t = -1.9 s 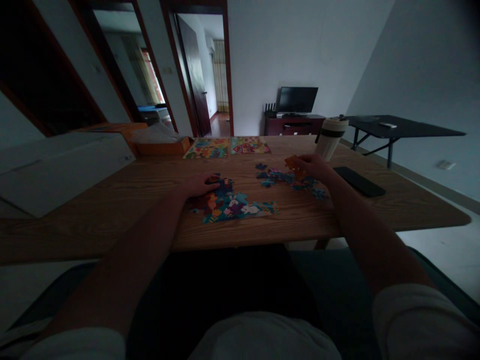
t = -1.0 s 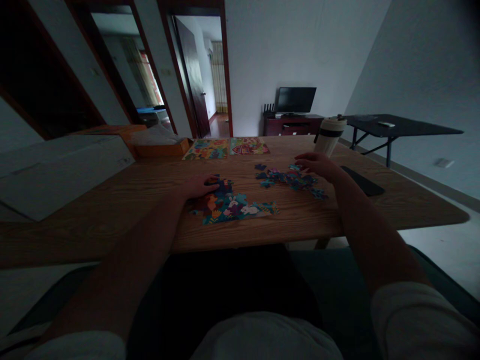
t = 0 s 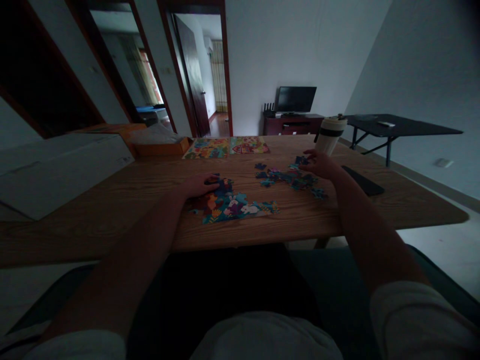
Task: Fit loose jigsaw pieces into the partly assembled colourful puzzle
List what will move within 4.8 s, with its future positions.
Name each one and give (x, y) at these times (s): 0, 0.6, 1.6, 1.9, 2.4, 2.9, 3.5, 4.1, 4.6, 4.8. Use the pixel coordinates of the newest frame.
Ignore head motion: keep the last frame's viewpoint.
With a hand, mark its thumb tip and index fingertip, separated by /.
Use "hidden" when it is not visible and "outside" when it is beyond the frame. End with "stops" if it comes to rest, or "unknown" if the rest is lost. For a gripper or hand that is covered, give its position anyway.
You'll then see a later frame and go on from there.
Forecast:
teal and blue jigsaw piece: (301, 161) (321, 174) (324, 199) (325, 199) (321, 197) (311, 198) (317, 200) stops
dark blue jigsaw piece: hidden hidden hidden hidden hidden hidden (302, 176) (297, 163) (221, 176) (231, 182)
left hand: (219, 185)/(219, 179) (222, 190)/(219, 178) (202, 169)/(201, 168) (203, 169)/(202, 168) (203, 170)/(202, 170) (204, 173)/(203, 171) (203, 173)/(203, 172) (207, 171)/(207, 169) (209, 198)/(208, 181) (189, 207)/(188, 197)
right hand: (298, 168)/(302, 155) (314, 178)/(313, 173) (317, 199)/(315, 197) (317, 200)/(315, 195) (316, 199)/(311, 191) (309, 204)/(300, 201) (301, 180)/(299, 180) (293, 168)/(293, 162) (214, 186)/(213, 174) (227, 187)/(224, 181)

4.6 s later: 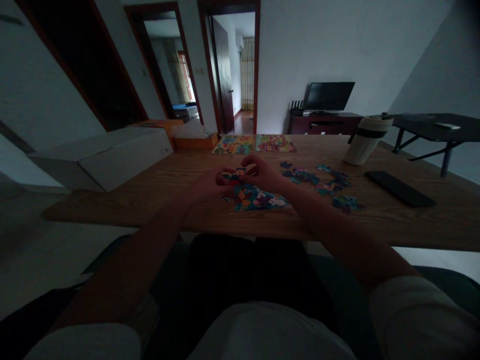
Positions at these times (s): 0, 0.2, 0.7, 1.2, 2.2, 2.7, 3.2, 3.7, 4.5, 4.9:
dark blue jigsaw piece: (248, 169) (256, 176) (254, 184) (255, 186) (314, 119) hidden hidden hidden hidden hidden
left hand: (236, 188)/(235, 173) (217, 194)/(216, 186) (214, 196)/(216, 191) (218, 202)/(221, 197) (256, 209)/(257, 188) (266, 205)/(262, 188) (252, 174)/(252, 168) (226, 161)/(229, 162) (227, 159)/(229, 162) unknown
right hand: (241, 177)/(241, 167) (252, 180)/(249, 175) (252, 188)/(248, 185) (251, 190)/(248, 188) (318, 122)/(316, 119) (316, 194)/(315, 182) (318, 185)/(314, 180) (343, 170)/(343, 168) (335, 174)/(338, 171) (343, 199)/(345, 194)

